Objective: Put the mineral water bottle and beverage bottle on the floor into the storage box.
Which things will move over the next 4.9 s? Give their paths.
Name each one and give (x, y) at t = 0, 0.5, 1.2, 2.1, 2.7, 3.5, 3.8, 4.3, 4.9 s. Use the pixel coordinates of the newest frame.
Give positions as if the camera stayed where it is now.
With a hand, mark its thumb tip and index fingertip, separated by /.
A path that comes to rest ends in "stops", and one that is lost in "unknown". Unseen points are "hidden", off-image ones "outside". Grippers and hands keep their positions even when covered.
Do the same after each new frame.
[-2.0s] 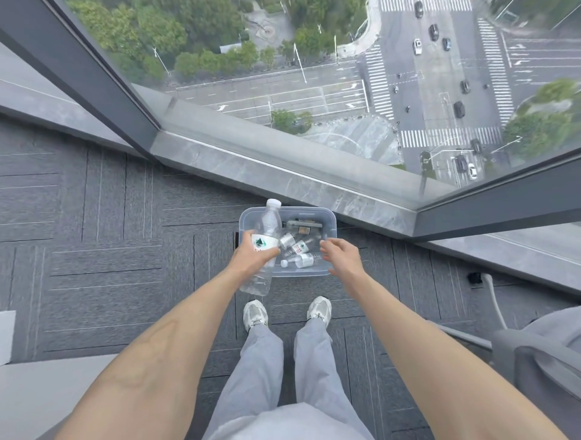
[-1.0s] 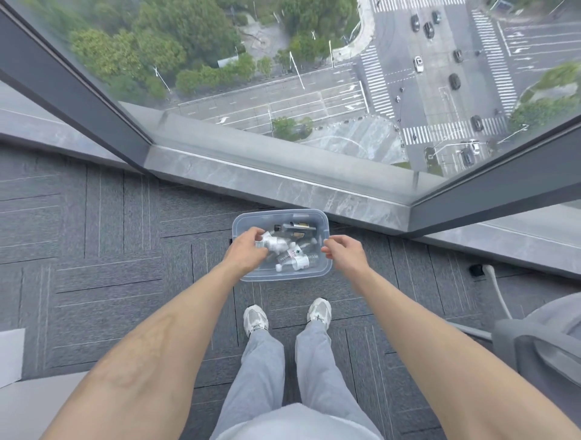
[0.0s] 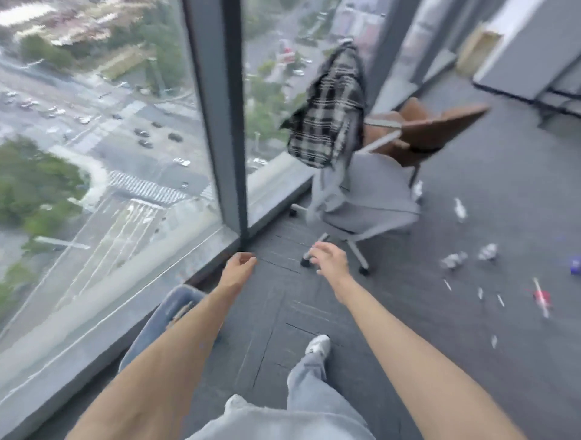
clear water bottle with white label: (453, 260) (453, 260) (453, 260) (453, 260) (453, 260) (453, 260) (453, 260) (496, 266) (528, 277)
left hand: (254, 262)/(253, 259) (452, 278)/(451, 271) (542, 268)/(535, 264) (556, 207)/(544, 207) (540, 213)/(529, 216) (472, 260)/(461, 252) (463, 267)/(452, 253) (508, 266)/(493, 261) (541, 277)/(526, 275)
right hand: (310, 252)/(311, 247) (512, 318)/(508, 311) outside outside outside/(575, 238) (497, 262)/(495, 265) (486, 269)/(483, 272) (522, 271)/(518, 275) (551, 290)/(552, 291)

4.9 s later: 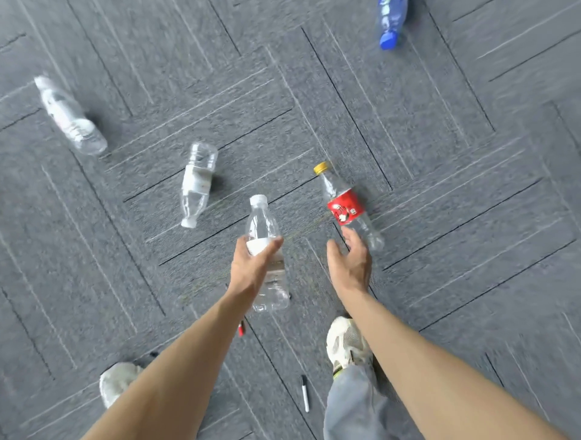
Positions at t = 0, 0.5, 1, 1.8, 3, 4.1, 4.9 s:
clear water bottle with white label: (265, 253) (291, 235) (365, 221) hidden hidden hidden outside
red-label beverage bottle with yellow cap: (349, 209) (348, 218) (488, 194) hidden hidden hidden outside
left hand: (282, 241)/(263, 239) (309, 230)/(288, 221) (470, 185)/(354, 182) unknown
right hand: (330, 240)/(339, 226) (334, 231)/(360, 215) (493, 189)/(506, 186) unknown

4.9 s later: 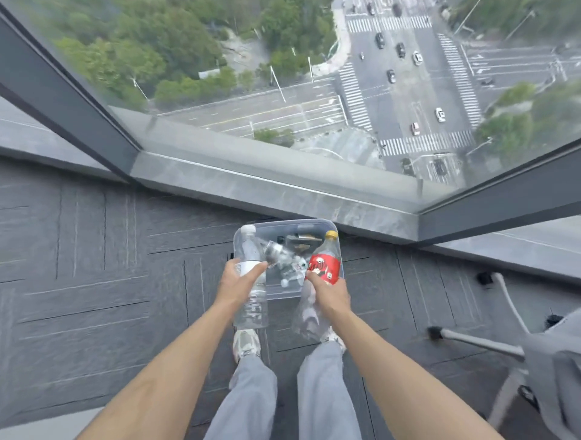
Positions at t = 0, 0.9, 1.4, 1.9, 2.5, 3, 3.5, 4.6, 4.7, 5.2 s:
clear water bottle with white label: (250, 277) (256, 280) (286, 272) (320, 261) (320, 261) hidden hidden hidden hidden hidden
red-label beverage bottle with yellow cap: (320, 281) (292, 260) (292, 260) (292, 260) hidden hidden hidden hidden hidden hidden
left hand: (266, 263)/(244, 260) (274, 265)/(255, 260) (303, 270)/(287, 254) (314, 260)/(304, 247) (399, 262)/(408, 268) outside outside outside outside outside
right hand: (309, 274)/(326, 282) (317, 275)/(322, 275) (332, 284)/(334, 284) (356, 275)/(357, 274) (465, 290)/(454, 283) outside outside outside outside outside

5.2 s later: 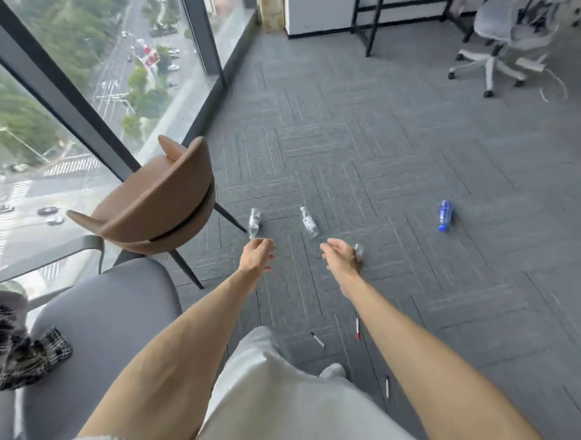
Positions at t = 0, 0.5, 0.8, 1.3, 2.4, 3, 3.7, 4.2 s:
clear water bottle with white label: (254, 222) (254, 222) (254, 222) (254, 222) (275, 228) (277, 224) (299, 202) (336, 147)
clear water bottle with white label: (310, 222) (310, 222) (310, 222) (310, 222) (310, 222) (308, 221) (321, 208) (363, 166)
left hand: (268, 243)/(272, 244) (261, 185)/(264, 187) (254, 177)/(256, 180) (268, 203)/(269, 206) (282, 225)/(274, 225) (283, 221)/(275, 220) (306, 198)/(297, 200) (347, 146)/(335, 146)
right hand: (320, 248)/(324, 242) (303, 180)/(310, 184) (293, 173)/(298, 178) (291, 199)/(296, 203) (292, 222)/(296, 221) (301, 220)/(312, 210) (314, 202)/(324, 204) (356, 158)/(368, 161)

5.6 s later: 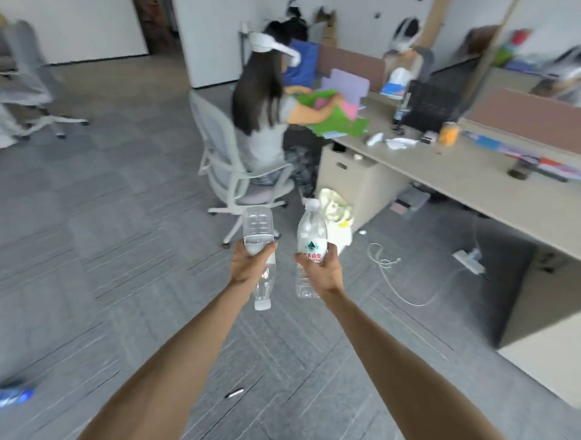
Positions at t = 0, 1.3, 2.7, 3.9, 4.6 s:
clear water bottle with white label: (261, 256) outside outside outside outside
clear water bottle with white label: (311, 249) outside outside outside outside
left hand: (276, 241)/(262, 242) outside outside outside outside
right hand: (298, 253)/(315, 245) outside outside outside outside

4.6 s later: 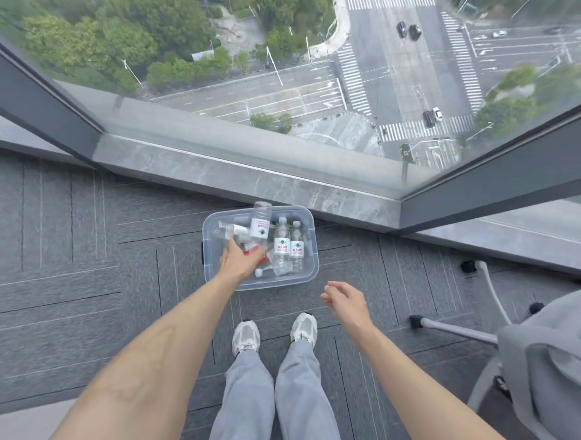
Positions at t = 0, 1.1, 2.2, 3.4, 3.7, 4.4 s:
left hand: (267, 246)/(230, 236) (534, 391)/(539, 414) outside outside outside outside
right hand: (328, 287)/(325, 284) outside unknown

